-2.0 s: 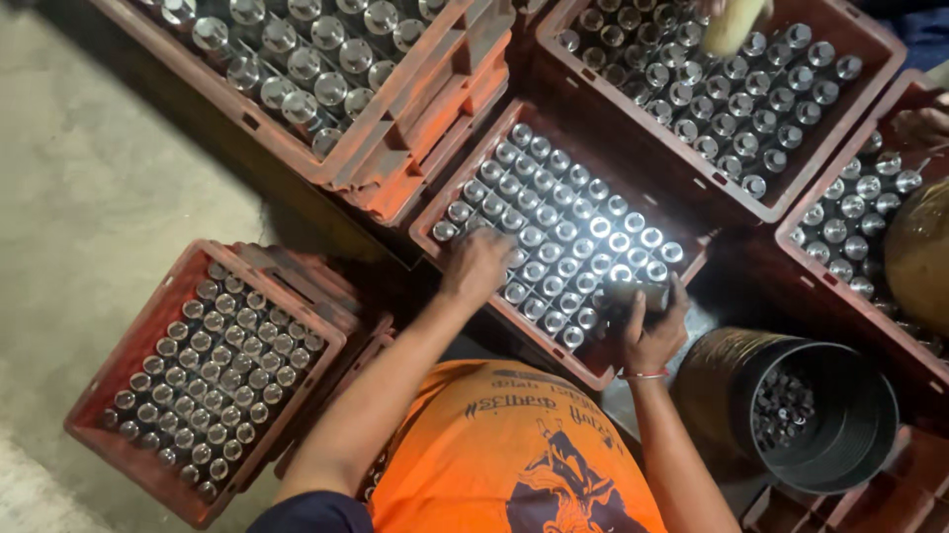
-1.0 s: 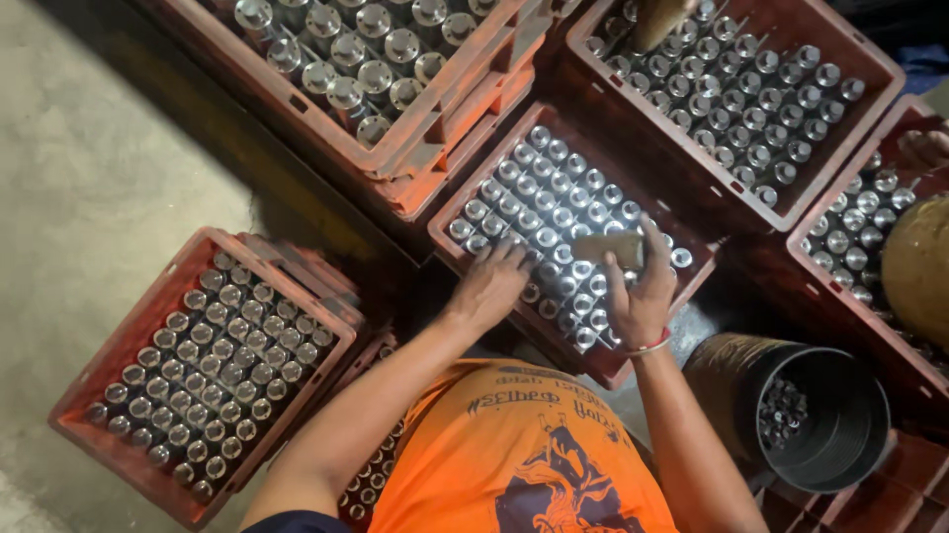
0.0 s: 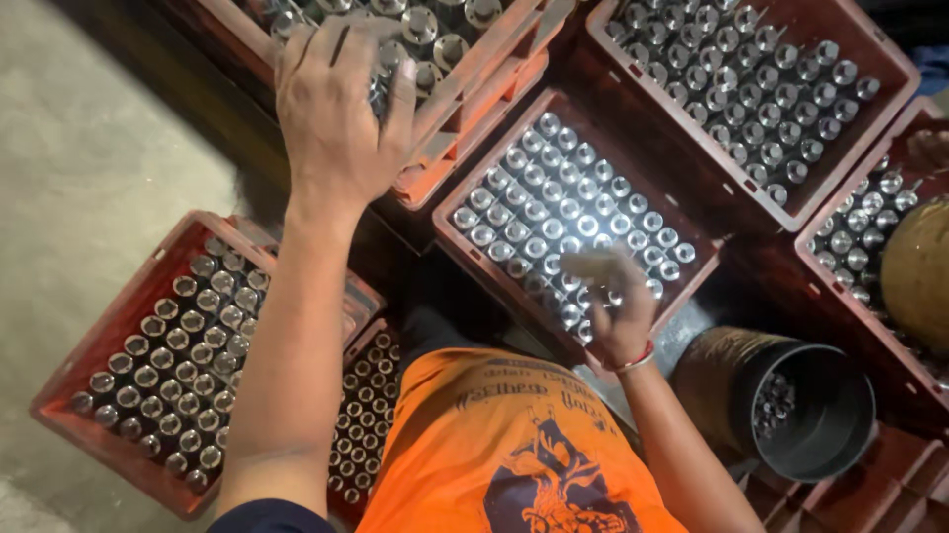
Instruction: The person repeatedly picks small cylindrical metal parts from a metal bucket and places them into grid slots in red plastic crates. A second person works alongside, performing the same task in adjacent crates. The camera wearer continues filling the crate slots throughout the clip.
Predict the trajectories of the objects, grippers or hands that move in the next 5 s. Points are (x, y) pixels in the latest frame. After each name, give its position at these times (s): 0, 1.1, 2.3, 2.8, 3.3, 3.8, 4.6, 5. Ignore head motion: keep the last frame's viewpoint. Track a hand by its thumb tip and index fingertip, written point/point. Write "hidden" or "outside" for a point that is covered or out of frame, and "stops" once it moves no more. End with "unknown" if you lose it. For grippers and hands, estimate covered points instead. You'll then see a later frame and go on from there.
beige cylindrical tapping block: (592, 266) (644, 193) (685, 199) (633, 246) (586, 283) (610, 312) (671, 272) (686, 238)
left hand: (402, 69)/(389, 32) (417, 59)/(401, 36) (408, 66)/(398, 50) (411, 68)/(395, 44) (405, 66)/(397, 47) (401, 68)/(397, 52) (398, 65)/(390, 51) (397, 60)/(393, 44)
right hand: (589, 284)/(605, 254) (644, 189)/(678, 156) (682, 202)/(724, 170) (643, 247)/(675, 217) (603, 285)/(614, 259) (597, 332)/(602, 294) (665, 279)/(694, 259) (680, 242)/(718, 215)

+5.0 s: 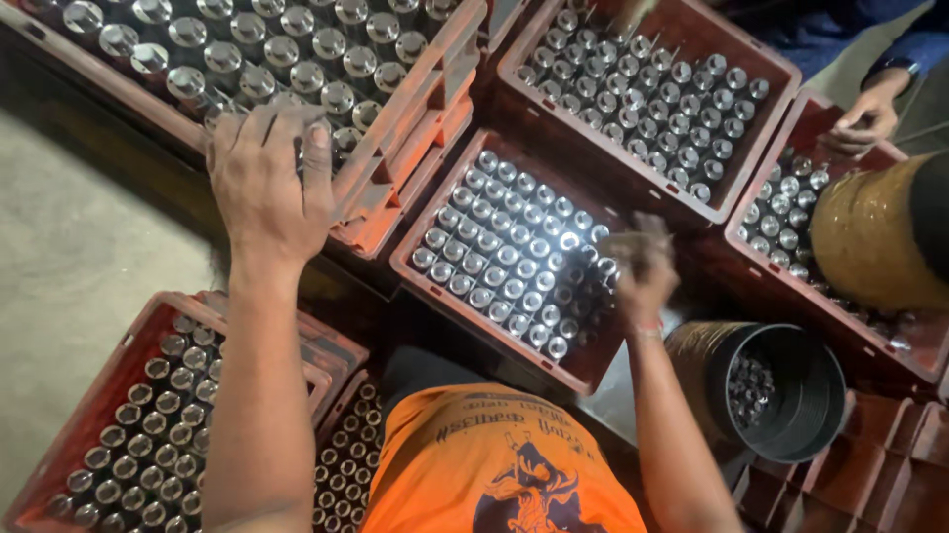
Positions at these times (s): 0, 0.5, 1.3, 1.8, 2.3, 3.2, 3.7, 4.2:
beige cylindrical tapping block: (629, 244) (648, 228) (638, 284) (581, 335) (634, 348) (670, 274) (687, 252) (810, 359)
left hand: (314, 130)/(314, 116) (313, 133)/(314, 118) (305, 146)/(304, 116) (309, 146)/(310, 115) (305, 148)/(305, 121) (307, 141)/(311, 114) (310, 146)/(313, 117) (309, 158)/(279, 132)
right hand: (625, 248)/(652, 218) (646, 231)/(677, 205) (631, 288)/(663, 257) (587, 339)/(599, 311) (610, 358)/(618, 338) (652, 279)/(683, 251) (681, 254)/(715, 231) (801, 361)/(827, 364)

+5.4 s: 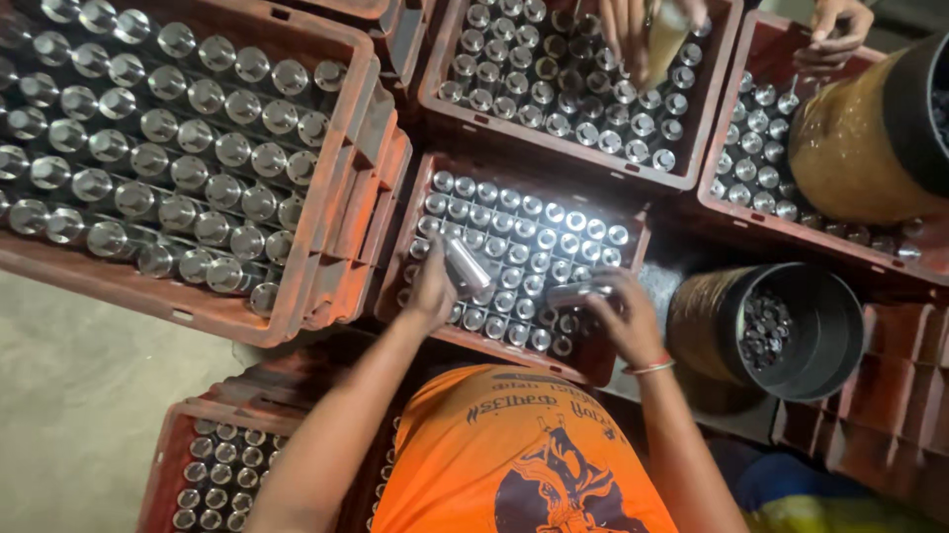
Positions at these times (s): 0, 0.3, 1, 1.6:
shiny metal cylinder: (572, 295) (589, 307) (571, 285) (597, 267)
left hand: (470, 246)/(465, 240) (489, 272)/(480, 255) (511, 278)/(499, 272) (504, 281)/(509, 262)
right hand: (590, 298)/(589, 288) (583, 285)/(580, 280) (559, 276)/(573, 263) (606, 255)/(597, 251)

